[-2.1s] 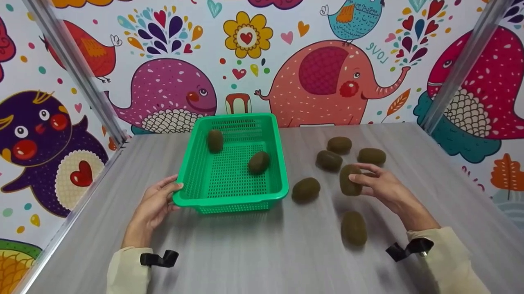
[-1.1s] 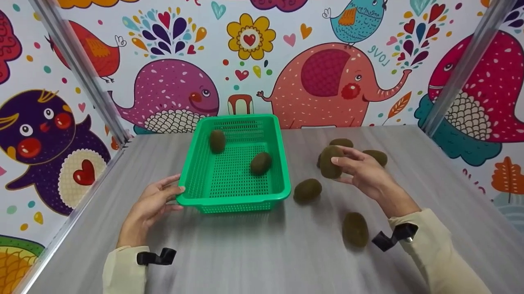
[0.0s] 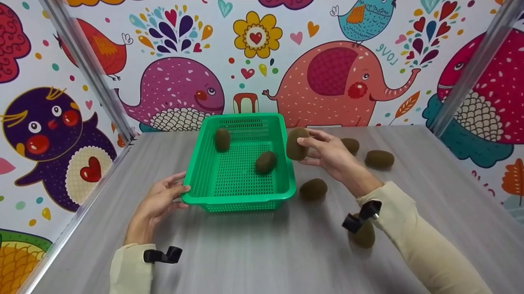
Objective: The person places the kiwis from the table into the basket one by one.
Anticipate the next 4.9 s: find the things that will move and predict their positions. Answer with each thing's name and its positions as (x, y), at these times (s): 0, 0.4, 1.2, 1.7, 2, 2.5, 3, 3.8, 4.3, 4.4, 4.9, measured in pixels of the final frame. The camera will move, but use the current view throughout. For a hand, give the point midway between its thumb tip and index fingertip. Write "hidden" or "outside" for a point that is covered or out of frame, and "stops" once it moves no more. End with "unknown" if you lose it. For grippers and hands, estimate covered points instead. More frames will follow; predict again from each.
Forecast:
brown kiwi: (297, 144) (284, 143) (268, 134) (255, 135) (252, 138) (255, 139) (256, 143) (256, 144) (242, 141) stops
right hand: (301, 137) (286, 137) (270, 130) (257, 131) (253, 133) (255, 134) (257, 139) (260, 140) (256, 138) (255, 137) (263, 133)

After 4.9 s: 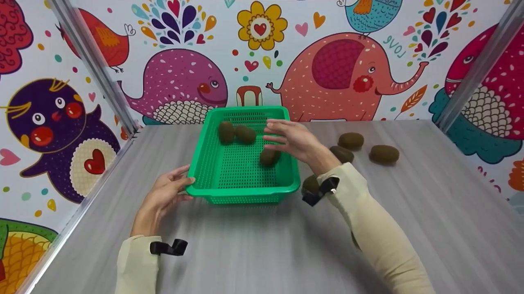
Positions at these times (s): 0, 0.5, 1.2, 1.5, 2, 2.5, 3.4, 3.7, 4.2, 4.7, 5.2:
brown kiwi: (358, 233) (358, 233) (358, 233) (358, 233) (358, 233) (358, 233) (358, 233) (358, 233) (375, 227) (372, 218) (365, 210)
right hand: (266, 127) (275, 133) (306, 143) (317, 151) (338, 163) (351, 175) (360, 196) (358, 205) (354, 213) (355, 211) (349, 203)

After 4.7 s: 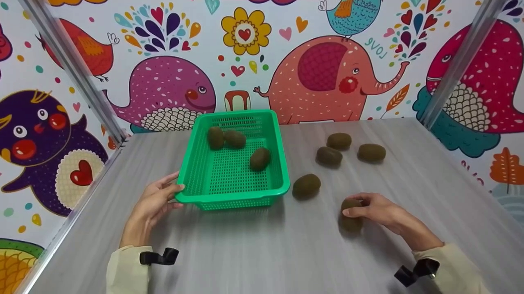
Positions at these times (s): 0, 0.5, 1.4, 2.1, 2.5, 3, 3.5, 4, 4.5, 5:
brown kiwi: (351, 216) (345, 208) (332, 192) (320, 173) (313, 165) (302, 156) (293, 146) (283, 140) (271, 132) (262, 128)
right hand: (345, 210) (338, 203) (329, 185) (321, 168) (315, 159) (307, 151) (296, 142) (285, 135) (273, 128) (265, 124)

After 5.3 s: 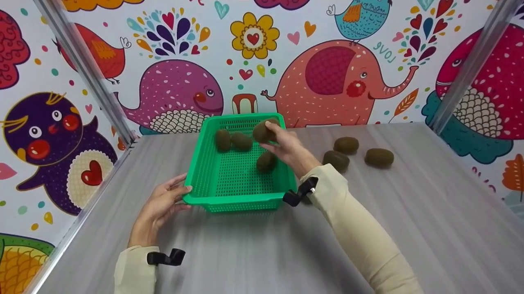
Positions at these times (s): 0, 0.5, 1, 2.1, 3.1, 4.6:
brown kiwi: (265, 131) (265, 134) (261, 137) (259, 139) (263, 145) (263, 145)
right hand: (266, 127) (268, 131) (264, 133) (268, 139) (273, 130) (302, 153)

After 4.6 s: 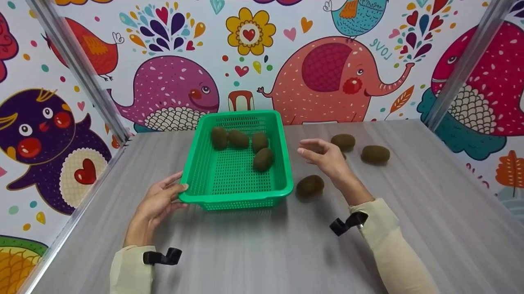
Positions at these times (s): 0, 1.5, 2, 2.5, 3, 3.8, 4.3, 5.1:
right hand: (299, 150) (312, 168) (313, 173) (311, 178) stops

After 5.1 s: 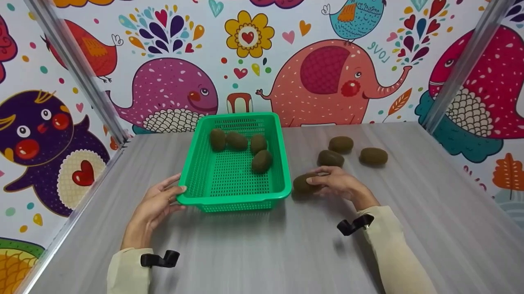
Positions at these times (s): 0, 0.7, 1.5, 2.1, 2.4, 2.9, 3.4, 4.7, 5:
brown kiwi: (307, 184) (309, 167) (306, 161) (296, 160) (292, 159) (284, 153) (276, 144) (255, 138) (252, 141)
right hand: (307, 181) (309, 164) (308, 160) (300, 158) (296, 159) (285, 156) (279, 146) (253, 137) (252, 140)

